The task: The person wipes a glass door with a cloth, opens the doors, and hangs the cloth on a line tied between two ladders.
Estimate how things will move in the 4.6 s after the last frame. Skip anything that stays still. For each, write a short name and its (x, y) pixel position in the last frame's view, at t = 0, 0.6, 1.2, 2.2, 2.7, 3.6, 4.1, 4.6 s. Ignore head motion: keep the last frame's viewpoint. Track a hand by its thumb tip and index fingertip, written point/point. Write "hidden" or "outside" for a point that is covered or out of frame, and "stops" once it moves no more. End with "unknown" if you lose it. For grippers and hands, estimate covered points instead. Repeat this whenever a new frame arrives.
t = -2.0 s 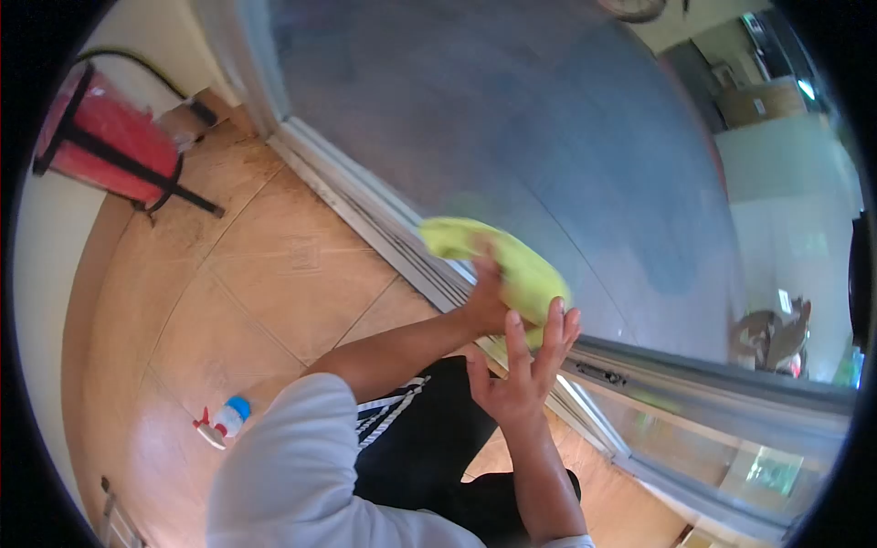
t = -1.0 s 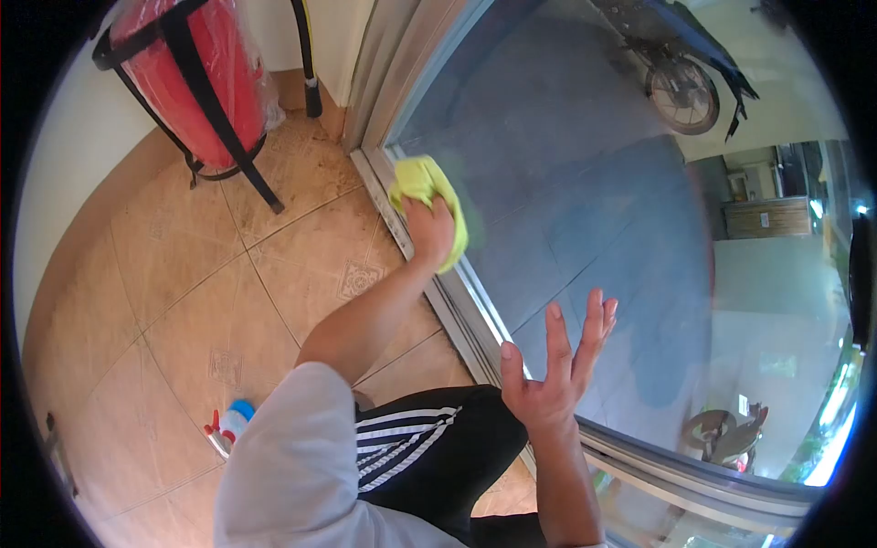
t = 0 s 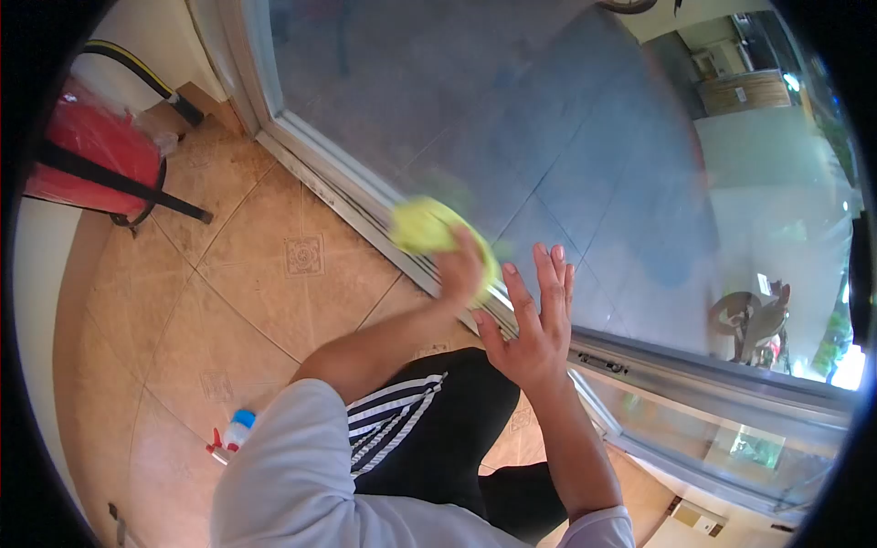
yellow-green cloth: (438, 237) (475, 273) (472, 284) (535, 312) (620, 333) (250, 65) (329, 24) (356, 204)
left hand: (421, 197)/(402, 193) (463, 253)/(447, 248) (473, 305)/(489, 295) (527, 324)/(542, 311) (620, 349)/(633, 344) (247, 47)/(263, 44) (399, 36)/(385, 7) (356, 201)/(345, 176)
right hand: (482, 305)/(508, 260) (512, 354)/(542, 312) (562, 390)/(604, 365) (590, 390)/(631, 370) (604, 394)/(655, 382) (529, 341)/(596, 312) (472, 248)/(562, 188) (582, 474)/(625, 465)

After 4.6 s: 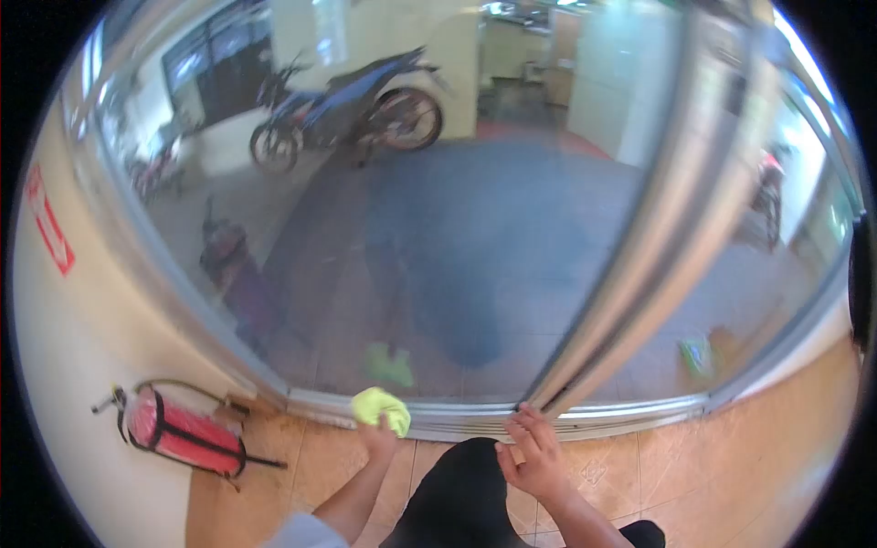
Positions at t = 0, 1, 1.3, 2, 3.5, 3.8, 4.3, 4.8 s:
yellow-green cloth: (381, 410) (746, 453) (797, 398) (777, 386) (789, 398) (847, 291) (846, 263) (830, 246)
left hand: (380, 408)/(368, 400) (773, 390)/(751, 396) (823, 384)/(809, 373) (780, 325)/(778, 334) (791, 380)/(790, 369) (820, 339)/(817, 323) (805, 342)/(798, 324) (838, 311)/(835, 279)
right hand: (503, 440)/(508, 421) (741, 432)/(734, 427) (792, 398)/(781, 402) (777, 408)/(771, 394) (793, 401)/(794, 389) (846, 299)/(851, 292) (847, 245)/(854, 238) (828, 249)/(830, 229)

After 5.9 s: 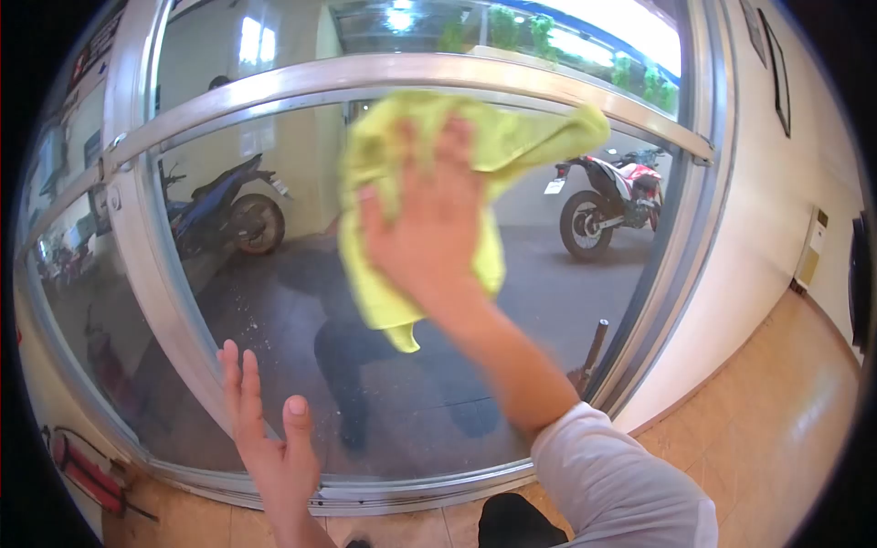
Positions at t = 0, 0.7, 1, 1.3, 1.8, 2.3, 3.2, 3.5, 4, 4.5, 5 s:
yellow-green cloth: (428, 203) (464, 201) (530, 158) (520, 235) (525, 203) (542, 246) (315, 215) (255, 336) (293, 418) (339, 354) (344, 399)
left hand: (299, 392)/(253, 349) (343, 404)/(296, 357) (337, 407)/(290, 359) (343, 412)/(296, 365) (361, 416)/(310, 367) (476, 444)/(439, 389) (386, 244)/(379, 186) (279, 299)/(235, 263) (294, 386)/(255, 380) (367, 354)/(341, 326) (371, 402)/(353, 373)
right hand: (364, 200)/(391, 135) (417, 207)/(452, 137) (479, 144)/(531, 85) (466, 223)/(504, 146) (482, 177)/(524, 115) (501, 234)/(525, 187) (316, 343)/(319, 235) (323, 367)/(325, 280) (372, 449)/(363, 396) (383, 446)/(383, 391) (402, 466)/(397, 425)

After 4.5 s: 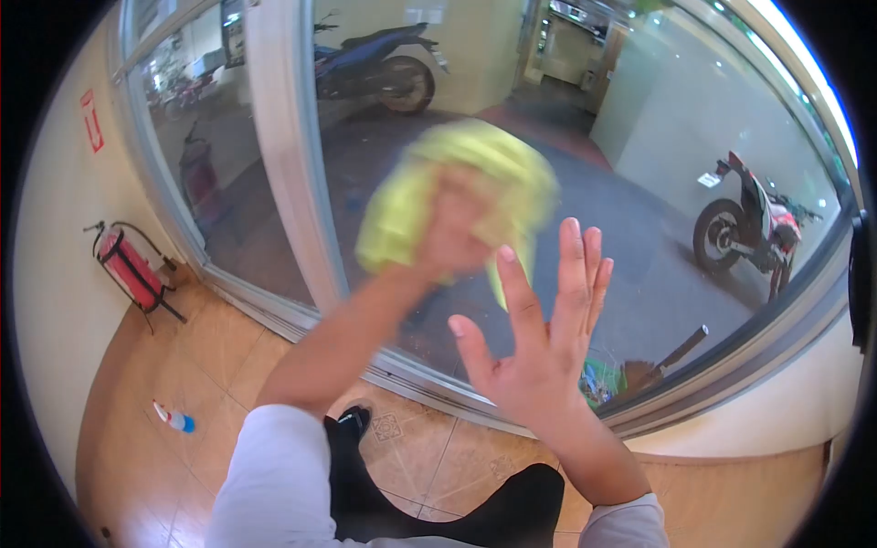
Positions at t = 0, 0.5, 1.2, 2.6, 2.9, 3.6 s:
yellow-green cloth: (456, 203) (435, 257) (421, 266) (612, 394) (532, 327) (447, 342)
left hand: (486, 217)/(473, 172) (461, 274)/(459, 233) (437, 232)/(406, 218) (632, 388)/(640, 384) (547, 343)/(558, 319) (476, 351)/(470, 329)
right hand: (464, 315)/(504, 246) (465, 353)/(489, 301) (549, 373)/(601, 338) (671, 425)/(686, 422) (640, 408)/(664, 400) (560, 390)/(581, 374)

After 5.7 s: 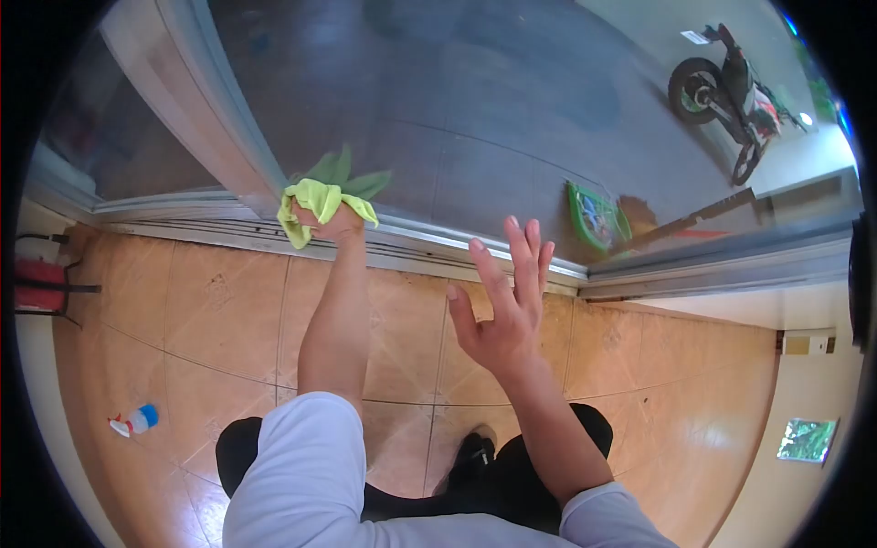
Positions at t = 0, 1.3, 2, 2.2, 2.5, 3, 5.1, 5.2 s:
yellow-green cloth: (321, 208) (484, 219) (599, 247) (580, 274) (583, 258) (522, 271) (564, 268) (540, 265)
left hand: (340, 184)/(330, 187) (516, 219)/(484, 206) (579, 272)/(603, 266) (566, 283)/(590, 275) (571, 280)/(592, 276) (501, 274)/(516, 265) (548, 259)/(561, 251) (533, 279)/(545, 265)
right hand: (456, 279)/(469, 235) (626, 290)/(675, 288) (637, 336)/(664, 310) (650, 347)/(676, 327) (661, 358)/(684, 341) (646, 367)/(667, 347) (572, 348)/(602, 333) (583, 356)/(610, 344)

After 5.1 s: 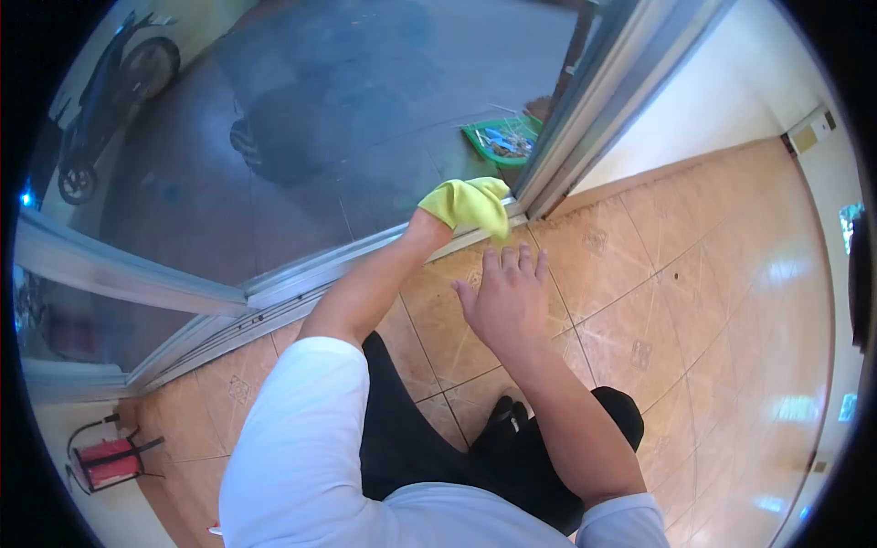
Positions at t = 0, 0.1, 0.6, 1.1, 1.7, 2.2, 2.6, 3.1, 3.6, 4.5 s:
yellow-green cloth: (469, 205) (432, 219) (422, 223) (510, 183) (218, 298) (174, 272) (272, 444) hidden hidden hidden
left hand: (447, 208)/(456, 193) (433, 236)/(437, 216) (436, 228)/(437, 212) (496, 195)/(497, 184) (215, 290)/(214, 277) (185, 253)/(161, 255) (259, 460)/(249, 420) unknown
right hand: (461, 280)/(492, 246) (476, 282)/(509, 251) (503, 267)/(532, 244) (493, 274)/(520, 245) (440, 295)/(467, 263) (380, 297)/(399, 267) (459, 487)/(458, 453) unknown

